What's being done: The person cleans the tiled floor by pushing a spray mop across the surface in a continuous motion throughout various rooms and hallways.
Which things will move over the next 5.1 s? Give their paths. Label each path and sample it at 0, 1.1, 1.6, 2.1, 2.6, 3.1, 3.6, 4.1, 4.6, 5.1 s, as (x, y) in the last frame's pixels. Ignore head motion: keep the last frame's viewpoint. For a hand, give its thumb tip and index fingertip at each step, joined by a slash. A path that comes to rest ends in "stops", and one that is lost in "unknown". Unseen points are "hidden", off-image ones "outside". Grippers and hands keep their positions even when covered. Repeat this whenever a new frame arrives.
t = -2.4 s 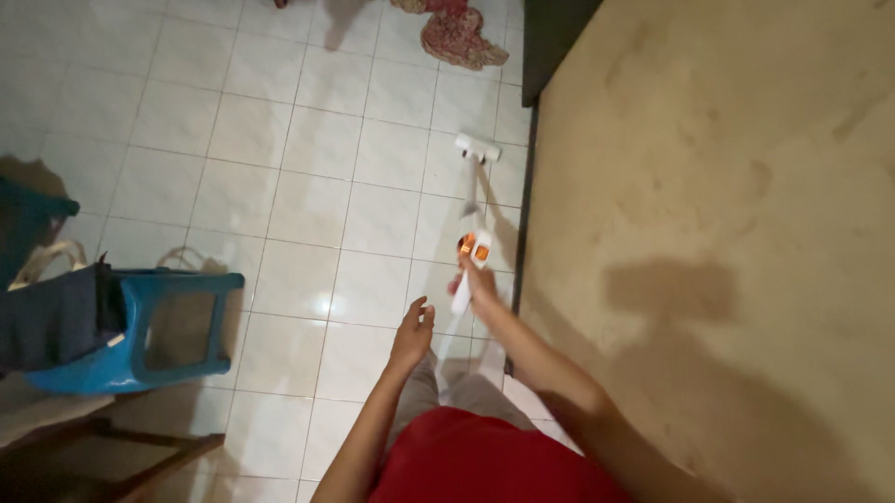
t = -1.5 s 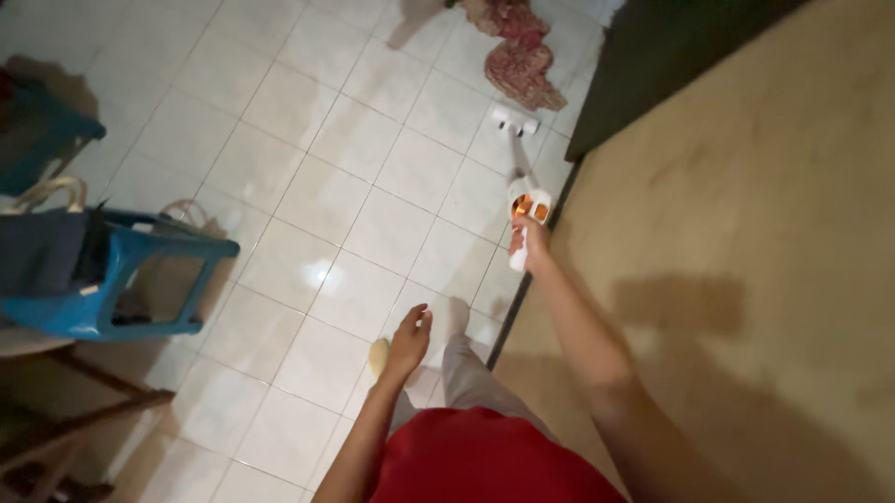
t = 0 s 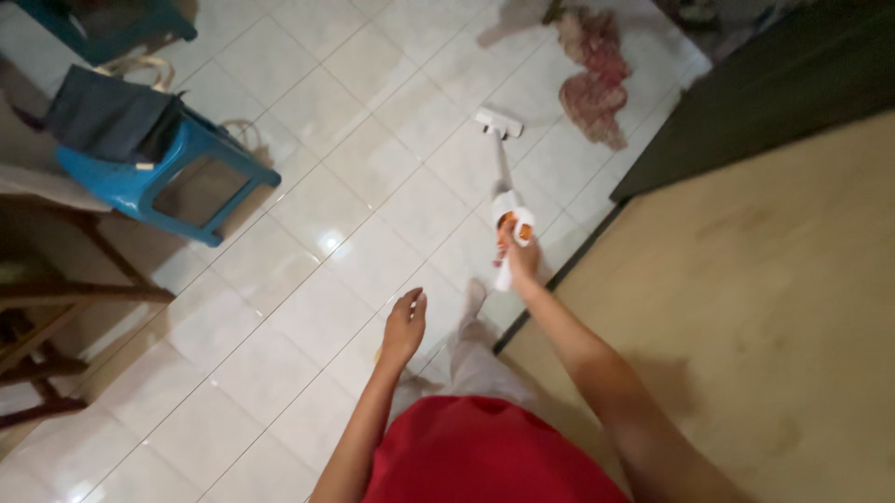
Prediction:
white stick vacuum mop with orange accents: (505, 198) (531, 127) (532, 103) (535, 17) (558, 50) (532, 98) (534, 62) (411, 31) outside outside
left hand: (421, 297)/(419, 288) (507, 205)/(503, 204) (505, 127)/(502, 129) (504, 103)/(497, 106) (553, 110)/(544, 112) (556, 110)/(545, 113) (540, 89)/(530, 93) (475, 85)/(468, 90) (468, 50)/(461, 56) (457, 20)/(451, 26)
right hand: (505, 223)/(507, 234) (531, 161)/(530, 171) (548, 169)/(553, 172) (546, 52)/(556, 63) (614, 84)/(617, 84) (602, 114)/(598, 107) (612, 78)/(606, 73) (474, 47)/(473, 44) (499, 16)/(510, 26) outside

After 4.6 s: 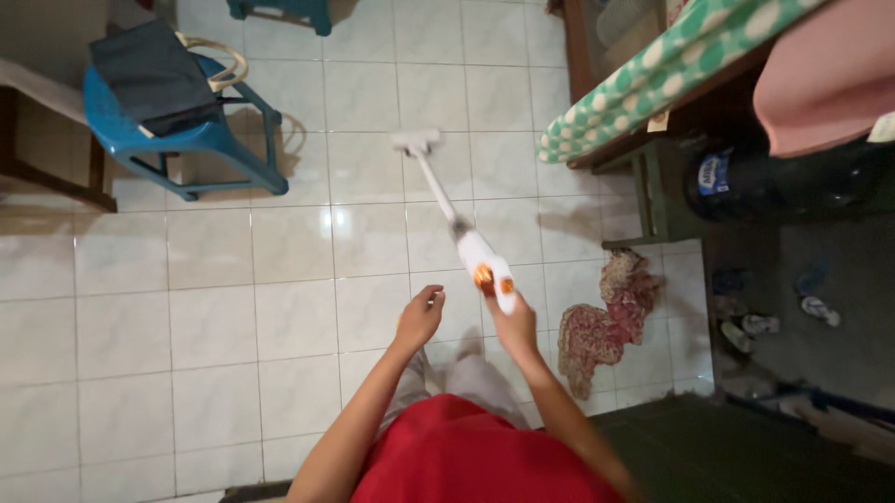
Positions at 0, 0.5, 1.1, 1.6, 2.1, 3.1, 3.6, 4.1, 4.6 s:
white stick vacuum mop with orange accents: (463, 233) (481, 192) (525, 87) (487, 126) (479, 68) outside outside outside (413, 62)
left hand: (441, 296)/(439, 288) (454, 264)/(452, 258) (468, 213)/(463, 210) (437, 179)/(443, 184) (435, 110)/(436, 113) outside outside (446, 22)/(444, 28) (406, 100)/(405, 100)
right hand: (487, 294)/(497, 303) (481, 241)/(484, 244) (507, 112)/(514, 124) (456, 176)/(466, 185) (476, 116)/(491, 127) outside outside outside (465, 98)/(477, 119)

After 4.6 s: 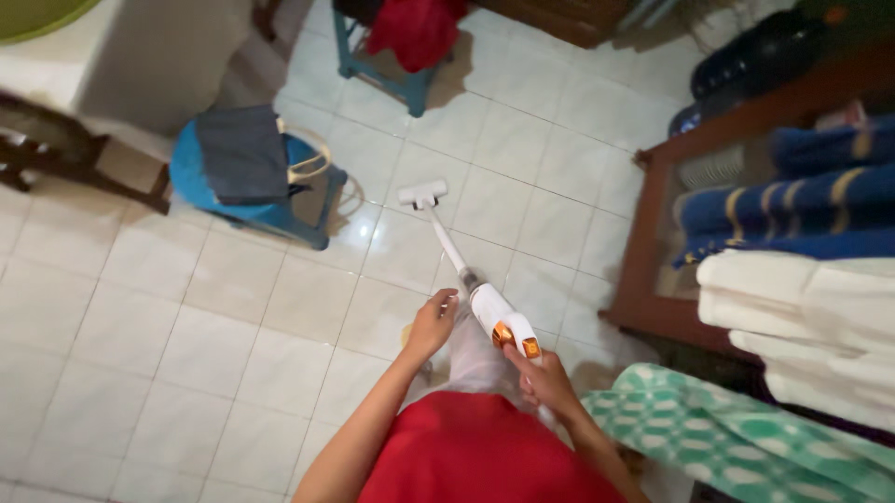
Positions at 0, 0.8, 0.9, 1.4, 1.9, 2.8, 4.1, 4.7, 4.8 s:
white stick vacuum mop with orange accents: (473, 284) (333, 106) (337, 103) (460, 221) (489, 288) (483, 436) outside outside outside
left hand: (454, 300)/(454, 292) (407, 233)/(406, 229) (413, 229)/(410, 224) (433, 267)/(432, 261) (467, 323)/(467, 313) (489, 418)/(483, 405) outside outside outside
right hand: (508, 348)/(513, 368) (367, 135)/(387, 149) (374, 132)/(392, 146) (503, 267)/(517, 287) (522, 336)/(527, 352) (560, 485)/(562, 478) outside outside outside

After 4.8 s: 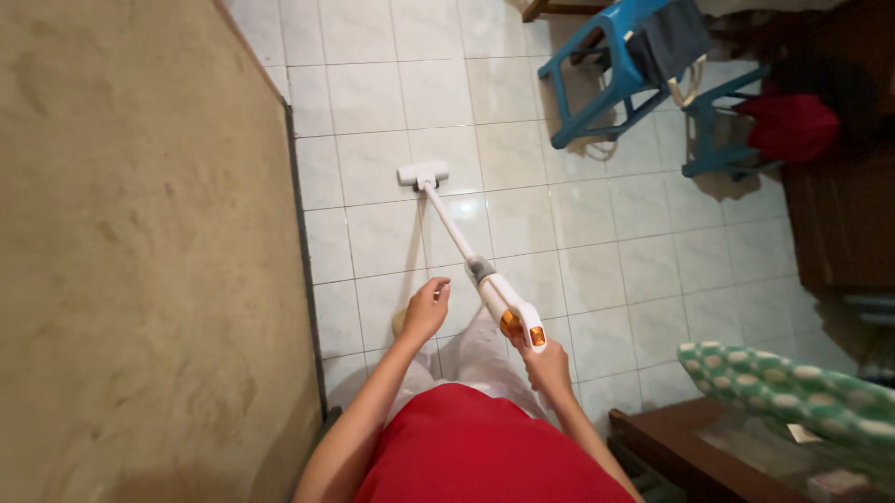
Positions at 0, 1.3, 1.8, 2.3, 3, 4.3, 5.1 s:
white stick vacuum mop with orange accents: (482, 272) (627, 236) (606, 101) (600, 47) (588, 194) (350, 89) outside
left hand: (447, 287)/(447, 281) (592, 248)/(589, 243) (576, 177)/(573, 174) (568, 139)/(566, 137) (576, 213)/(572, 210) (394, 179)/(391, 176) (358, 48)/(356, 50)
right hand: (513, 333)/(521, 352) (655, 295)/(656, 308) (612, 140)/(608, 160) (603, 78)/(601, 98) (620, 248)/(620, 259) (373, 126)/(390, 142) outside

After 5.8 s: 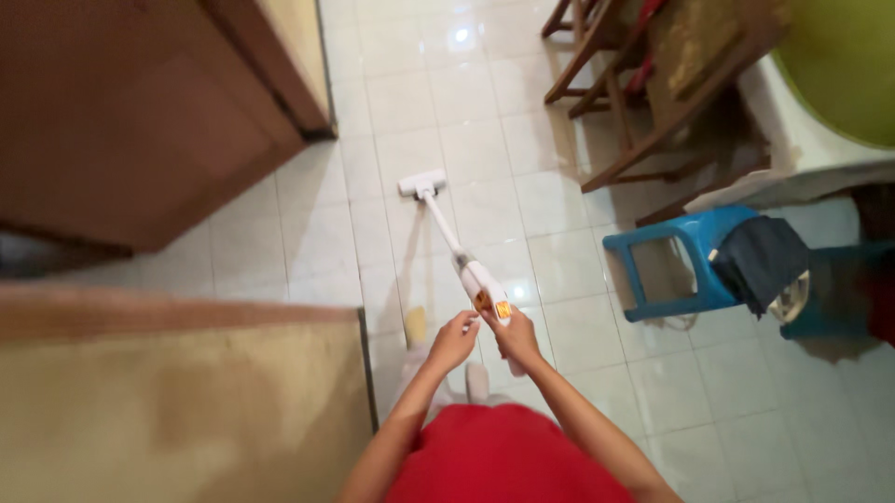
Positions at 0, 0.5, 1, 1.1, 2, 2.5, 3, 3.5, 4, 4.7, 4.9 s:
white stick vacuum mop with orange accents: (464, 264) (469, 197) (518, 247) (522, 233) (545, 157) (586, 117) (517, 147) (474, 160) (457, 121) (411, 102) (379, 62)
left hand: (477, 323)/(475, 314) (452, 278)/(456, 272) (470, 275)/(475, 270) (471, 275)/(475, 270) (450, 220)/(452, 219) (485, 180)/(484, 181) (457, 183)/(459, 183) (431, 191)/(434, 189) (442, 180)/(443, 179) (418, 154)/(418, 153) (396, 127)/(397, 127)
right hand: (481, 312)/(490, 318) (467, 236)/(473, 252) (511, 304)/(514, 318) (512, 281)/(514, 295) (509, 182)/(510, 194) (556, 133)/(549, 152) (511, 187)/(510, 210) (482, 210)/(486, 232) (482, 169)/(490, 177) (445, 138)/(458, 150) (404, 96)/(417, 108)

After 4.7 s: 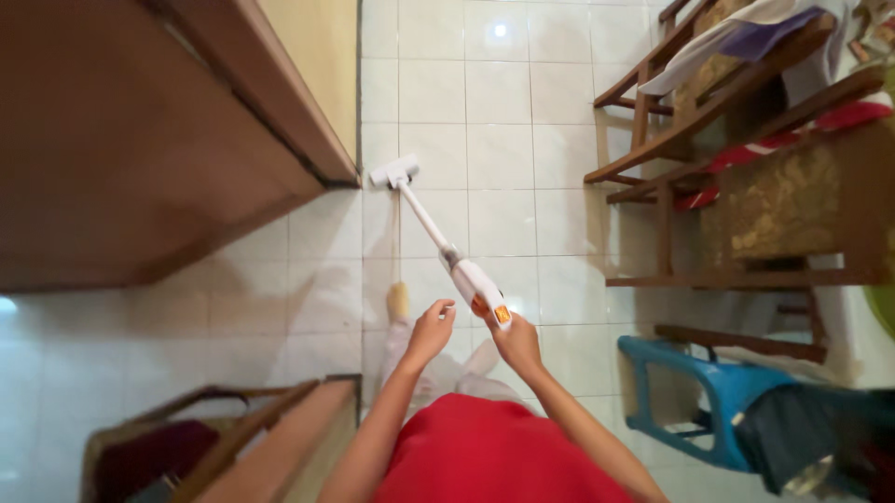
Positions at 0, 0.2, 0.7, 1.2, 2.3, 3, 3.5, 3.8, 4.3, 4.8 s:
white stick vacuum mop with orange accents: (453, 260) (424, 200) (457, 217) (482, 197) (485, 119) (586, 97) (494, 104) (415, 91) (398, 26) (453, 103)
left hand: (451, 311)/(451, 302) (432, 278)/(433, 271) (429, 251)/(433, 246) (433, 253)/(438, 251) (418, 164)/(421, 164) (471, 133)/(471, 132) (424, 130)/(428, 132) (393, 148)/(397, 148) (391, 153)/(394, 152) (437, 146)/(439, 148)
right hand: (486, 315)/(497, 321) (446, 247)/(458, 256) (473, 273)/(482, 288) (477, 249)/(485, 263) (425, 145)/(432, 142) (552, 104)/(548, 119) (455, 157)/(466, 160) (413, 157)/(419, 157) (403, 69)/(420, 80) (485, 152)/(496, 161)

